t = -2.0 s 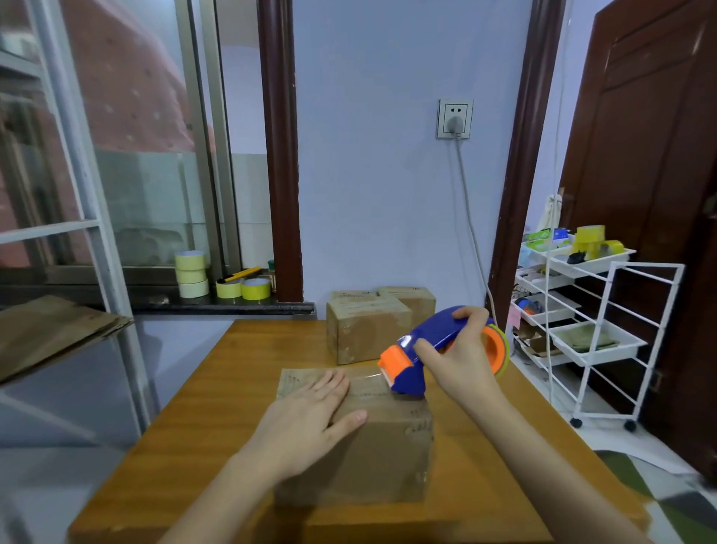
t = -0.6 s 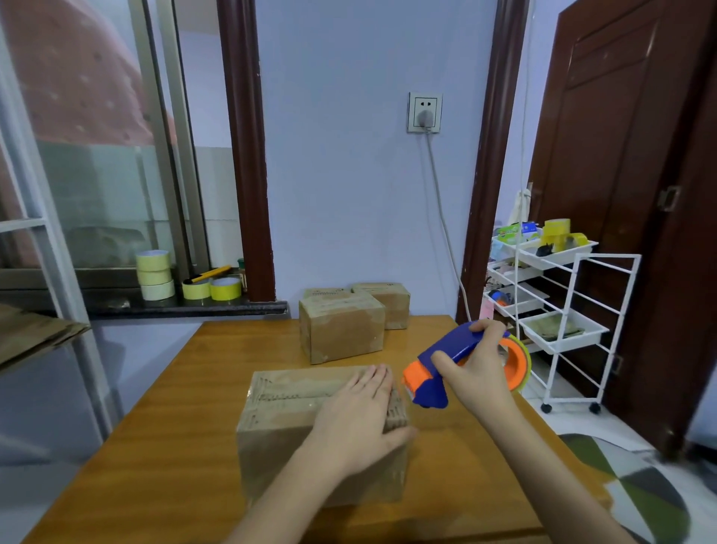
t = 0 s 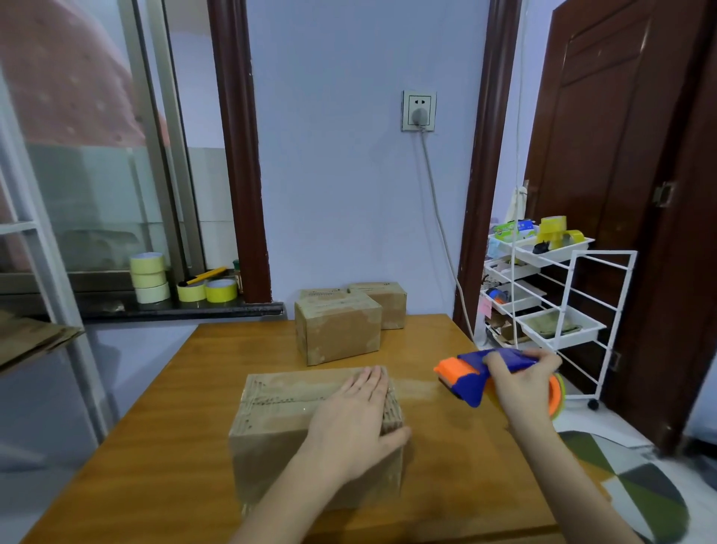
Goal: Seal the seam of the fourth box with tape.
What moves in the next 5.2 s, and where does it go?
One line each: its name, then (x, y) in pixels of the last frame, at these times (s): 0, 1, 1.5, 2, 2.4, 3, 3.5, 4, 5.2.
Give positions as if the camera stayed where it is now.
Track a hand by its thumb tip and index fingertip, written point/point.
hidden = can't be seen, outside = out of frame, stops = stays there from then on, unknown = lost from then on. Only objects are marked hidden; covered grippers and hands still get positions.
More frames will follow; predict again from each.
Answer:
brown cardboard box: (318, 437) (317, 437) (316, 438) (316, 437) (316, 437) (317, 440) (317, 442) (314, 442) (335, 431)
blue and orange tape dispenser: (501, 378) (445, 387) (463, 373) (427, 387) (449, 422) (462, 428) stops
left hand: (417, 420)/(392, 355) (414, 427)/(393, 354) (419, 423)/(394, 352) (413, 421)/(394, 352) (415, 420)/(394, 355) (414, 426)/(391, 355) (413, 425)/(386, 364) (360, 466)/(377, 394) (462, 473)/(446, 433)
right hand: (487, 356)/(521, 349) (399, 379)/(416, 352) (432, 382)/(439, 322) (419, 416)/(418, 370) (452, 457)/(447, 432) (413, 410)/(410, 378) (413, 398)/(397, 386) (378, 406)/(359, 401) (493, 461)/(489, 422)

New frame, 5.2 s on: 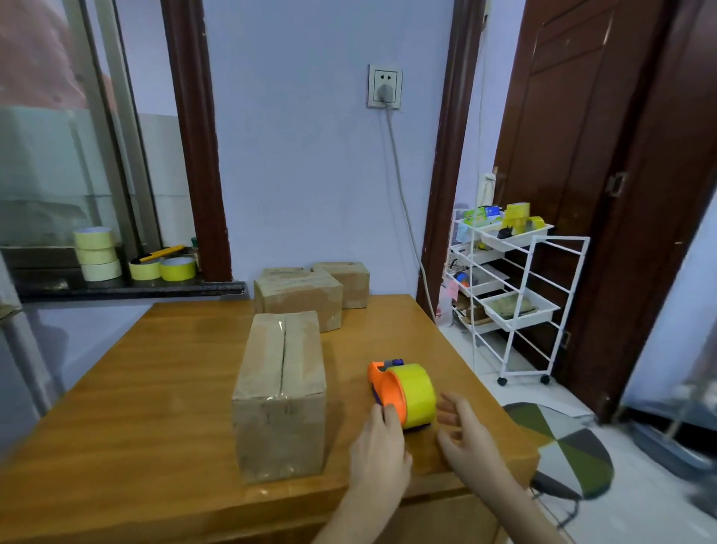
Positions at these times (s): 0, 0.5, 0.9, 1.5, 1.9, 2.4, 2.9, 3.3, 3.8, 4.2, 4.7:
blue and orange tape dispenser: (403, 394) (418, 371) (425, 392) (343, 379) (320, 335) (313, 344) (306, 349) (301, 347) (336, 355) (399, 350) (396, 356)
left hand: (407, 440)/(395, 403) (418, 388)/(414, 385) (420, 332)/(433, 339) (303, 294)/(327, 306) (233, 332)/(260, 359) (253, 350)/(278, 353) (253, 357)/(261, 371) (237, 356)/(239, 374) (197, 363)/(189, 410) (187, 356)/(166, 404) (193, 353)/(180, 401)
right hand: (437, 428)/(436, 393) (429, 426)/(438, 368) (414, 405)/(420, 338) (322, 377)/(368, 316) (314, 320)/(371, 284) (307, 330)/(372, 296) (303, 336)/(371, 303) (300, 335)/(362, 298) (338, 344)/(398, 308) (404, 343)/(458, 313) (389, 346)/(431, 321)

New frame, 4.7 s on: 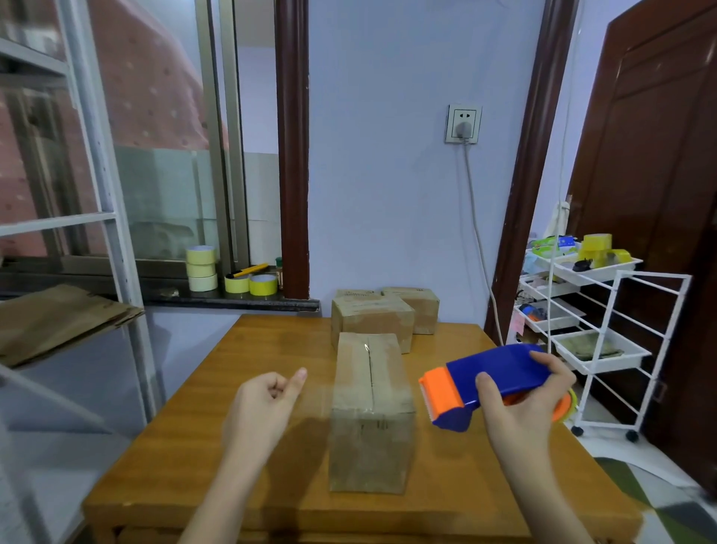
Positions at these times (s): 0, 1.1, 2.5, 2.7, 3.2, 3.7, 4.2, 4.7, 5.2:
blue and orange tape dispenser: (495, 385) (482, 399) (481, 401) (480, 406) (514, 402) (474, 393) (476, 406) (459, 355) (455, 407)
left hand: (301, 363)/(288, 403) (321, 395)/(322, 414) (411, 420)/(411, 362) (406, 407)/(405, 365) (397, 424)/(397, 417) (404, 408)/(407, 376) (409, 407)/(412, 364) (427, 423)/(413, 364) (421, 394)/(406, 391)
right hand: (479, 375)/(528, 354) (468, 389)/(507, 369) (466, 390)/(503, 374) (471, 392)/(508, 378) (510, 380)/(547, 374) (442, 373)/(465, 355) (449, 385)/(468, 368) (441, 384)/(440, 324) (449, 437)/(445, 385)

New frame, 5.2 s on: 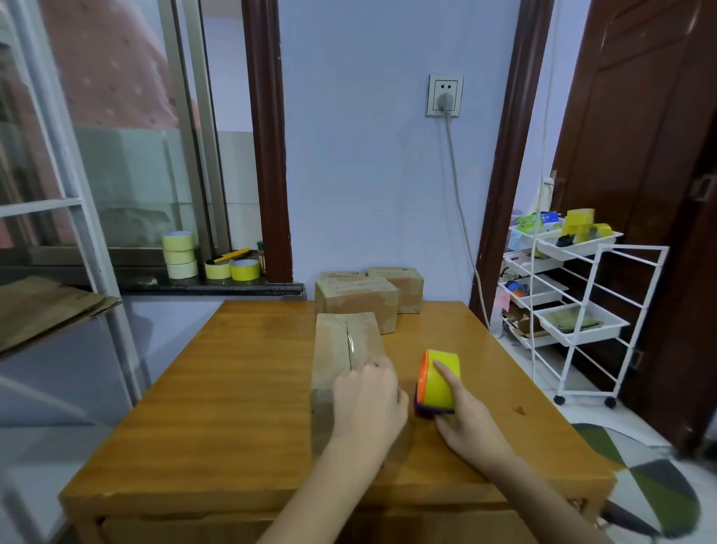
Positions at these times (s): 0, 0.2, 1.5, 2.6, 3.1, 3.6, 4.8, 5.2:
brown cardboard box: (352, 388) (352, 390) (352, 392) (349, 391) (349, 390) (350, 390) (335, 406) (314, 405)
blue and orange tape dispenser: (437, 382) (440, 401) (436, 412) stops
left hand: (401, 371)/(387, 368) (399, 378)/(386, 365) (313, 375)/(317, 351) (324, 397)/(319, 390) (341, 385)/(320, 386) (349, 390)/(319, 381) (297, 425)/(307, 403) (261, 359)/(272, 347)
right hand: (432, 412)/(426, 361) (439, 431)/(430, 384) (390, 376)/(383, 354) (380, 393)/(379, 382) (369, 382)/(385, 380) (355, 396)/(380, 379) (344, 340)/(339, 328) (354, 357)/(356, 353)

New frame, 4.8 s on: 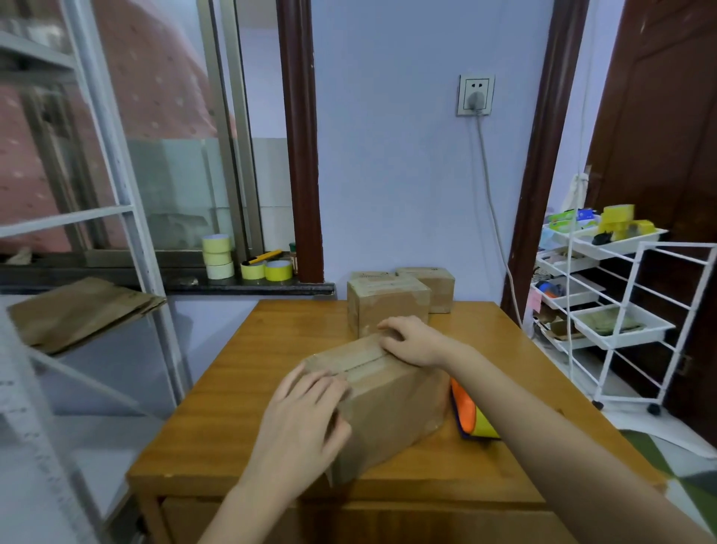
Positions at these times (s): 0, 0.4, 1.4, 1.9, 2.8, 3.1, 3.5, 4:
brown cardboard box: (375, 400) (356, 399) (395, 389) stops
blue and orange tape dispenser: (475, 409) (475, 409) (481, 402) (487, 406) (572, 392) (583, 420) (555, 414) (505, 368)
left hand: (343, 416)/(350, 396) (306, 353)/(314, 343) (414, 405)/(416, 361) (419, 390)/(421, 352) (539, 406)/(530, 398) (524, 356)/(533, 337) (489, 297)/(507, 314) (411, 359)/(432, 376)
right hand: (382, 337)/(375, 326) (393, 354)/(393, 350) (496, 385)/(496, 385) (494, 436)/(515, 383) (562, 389)/(576, 340) (525, 422)/(552, 346) (473, 415)/(497, 342) (463, 359)/(511, 329)

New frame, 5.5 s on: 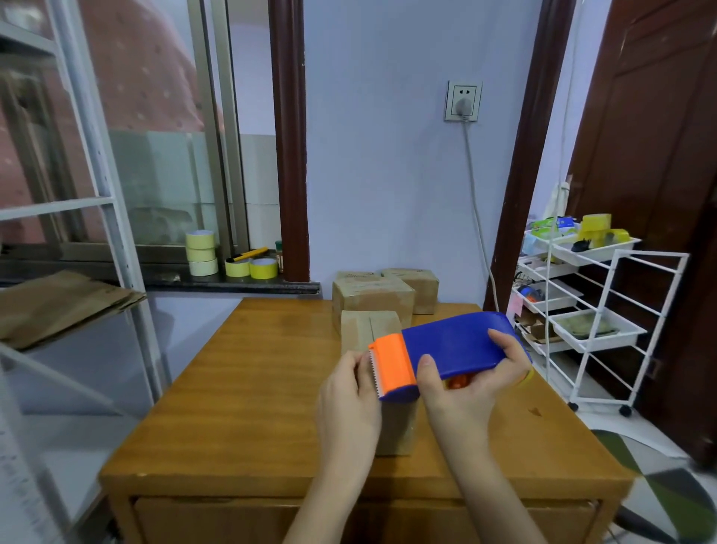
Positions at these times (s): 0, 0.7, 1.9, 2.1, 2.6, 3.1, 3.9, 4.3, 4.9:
blue and orange tape dispenser: (446, 352) (456, 351) (495, 353) (490, 359) (480, 369) (481, 373) (475, 375) (467, 374) (481, 370)
left hand: (375, 352)/(380, 370) (356, 346)/(363, 373) (324, 342)/(315, 378) (324, 348)/(315, 379) (333, 366)/(332, 392) (334, 393)/(341, 421) (372, 390)/(369, 337) (407, 374)/(406, 326) (394, 366)/(400, 332)
right hand: (425, 359)/(485, 327) (429, 360)/(491, 331) (464, 353)/(522, 327) (461, 357)/(507, 330) (460, 362)/(499, 342) (462, 364)/(500, 348) (459, 365)/(496, 349) (449, 361)/(486, 347) (476, 351)/(510, 343)

